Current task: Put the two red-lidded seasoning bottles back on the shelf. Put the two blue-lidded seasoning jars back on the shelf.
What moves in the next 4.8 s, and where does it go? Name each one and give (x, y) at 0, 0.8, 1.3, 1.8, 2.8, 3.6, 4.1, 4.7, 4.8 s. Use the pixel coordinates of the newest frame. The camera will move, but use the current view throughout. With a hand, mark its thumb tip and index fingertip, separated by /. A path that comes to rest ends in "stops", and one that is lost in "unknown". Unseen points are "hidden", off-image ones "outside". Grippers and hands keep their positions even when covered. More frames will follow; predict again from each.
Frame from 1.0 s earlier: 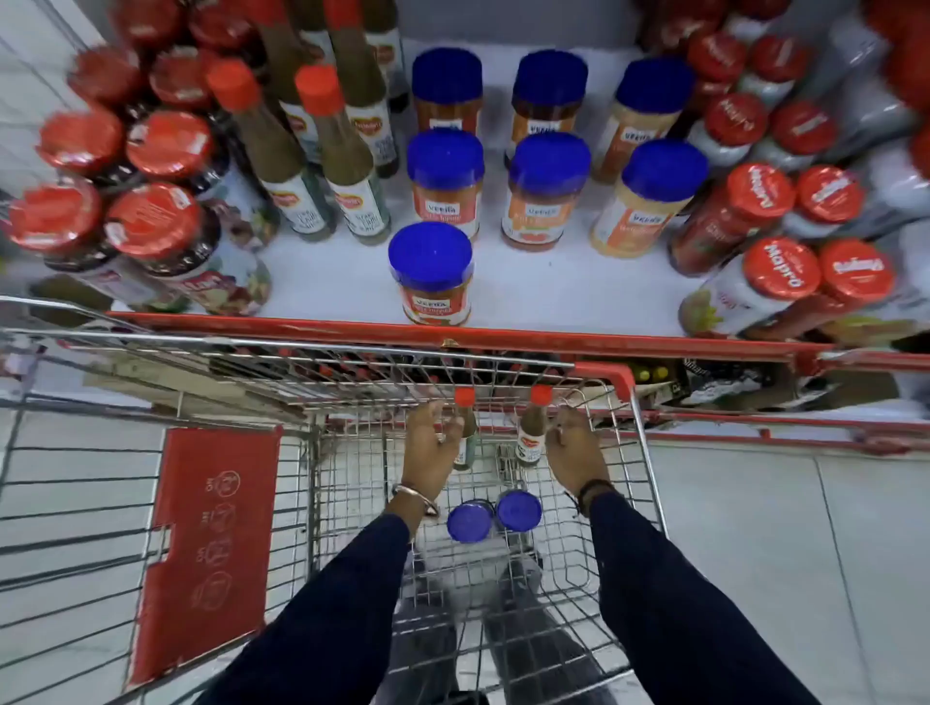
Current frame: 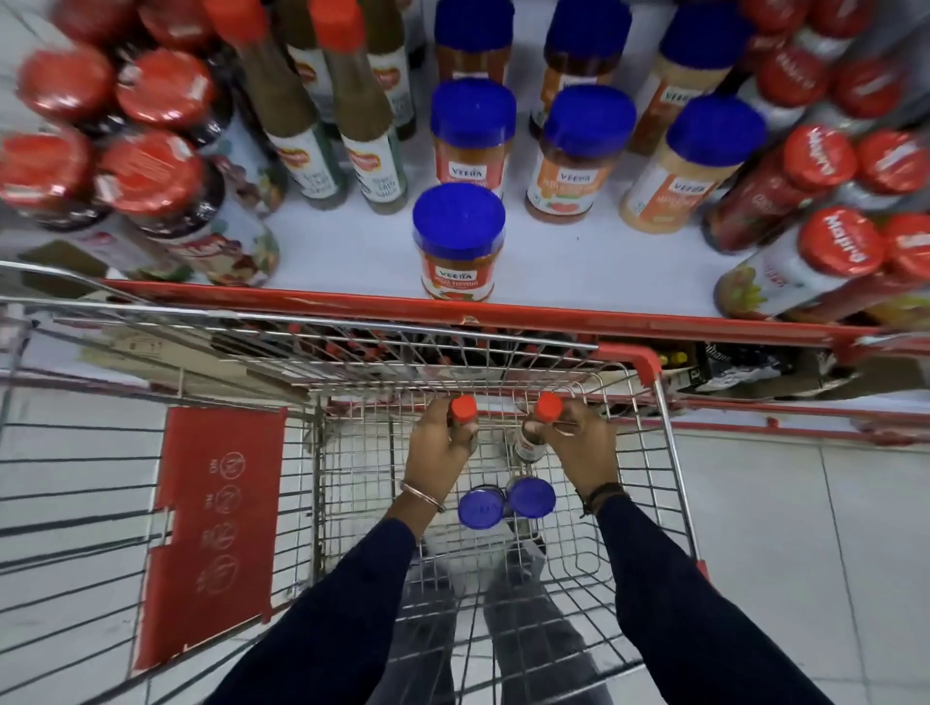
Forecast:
red-capped green sauce bottle: (462, 426) (209, 320) (238, 207) (255, 207) (264, 211) stops
red-capped green sauce bottle: (538, 427) (383, 326) (346, 210) (342, 211) (354, 213) stops
blue-lidded jar with green label: (482, 507) (482, 507) (482, 507) (482, 507) (486, 504) (499, 490) (632, 302) (611, 249) (607, 249)
blue-lidded jar with orange label: (529, 497) (529, 497) (529, 497) (529, 497) (521, 499) (597, 491) (799, 311) (689, 255) (685, 255)
left hand: (470, 422)/(464, 409) (205, 305)/(142, 245) (234, 181)/(185, 119) (255, 193)/(195, 109) (487, 540)/(473, 476) (490, 513)/(495, 453) (643, 333)/(652, 228) (603, 268)/(620, 190) (587, 269)/(622, 178)
right hand: (526, 426)/(539, 414) (343, 284)/(398, 234) (297, 185)/(344, 149) (290, 204)/(345, 147) (529, 525)/(516, 466) (599, 533)/(593, 458) (769, 366)/(807, 243) (706, 280)/(688, 209) (707, 279)/(686, 201)

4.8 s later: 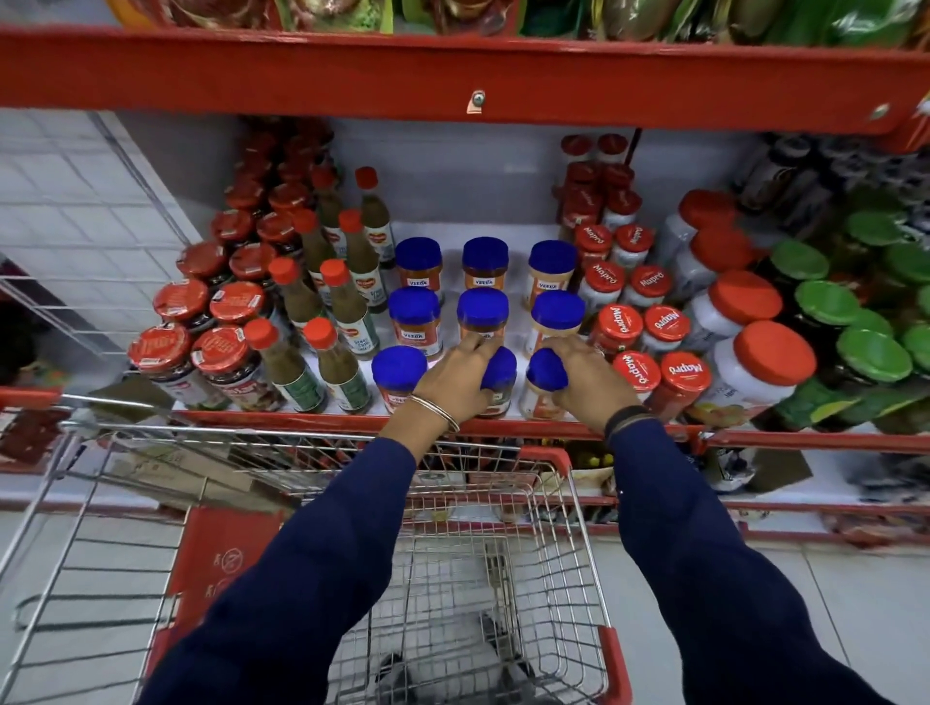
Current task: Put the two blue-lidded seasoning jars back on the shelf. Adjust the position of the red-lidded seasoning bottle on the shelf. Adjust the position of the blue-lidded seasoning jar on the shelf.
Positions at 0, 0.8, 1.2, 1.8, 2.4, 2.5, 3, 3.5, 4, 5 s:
blue-lidded jar with green label: (494, 381) (479, 383) stops
left hand: (483, 393)/(499, 339) (275, 361)/(241, 301) (283, 353)/(269, 320) (286, 357)/(268, 333) (286, 356)/(264, 334) (285, 360)/(264, 339) (396, 432)/(408, 411) (432, 393)/(453, 384) (435, 399)/(456, 389) (499, 385)/(526, 387)
right hand: (558, 397)/(541, 351) (314, 359)/(343, 327) (307, 357)/(329, 338) (305, 360)/(323, 341) (309, 365)/(324, 342) (309, 367)/(327, 344) (489, 417)/(493, 399) (522, 384)/(501, 367) (532, 402)/(508, 393) (628, 394)/(584, 376)

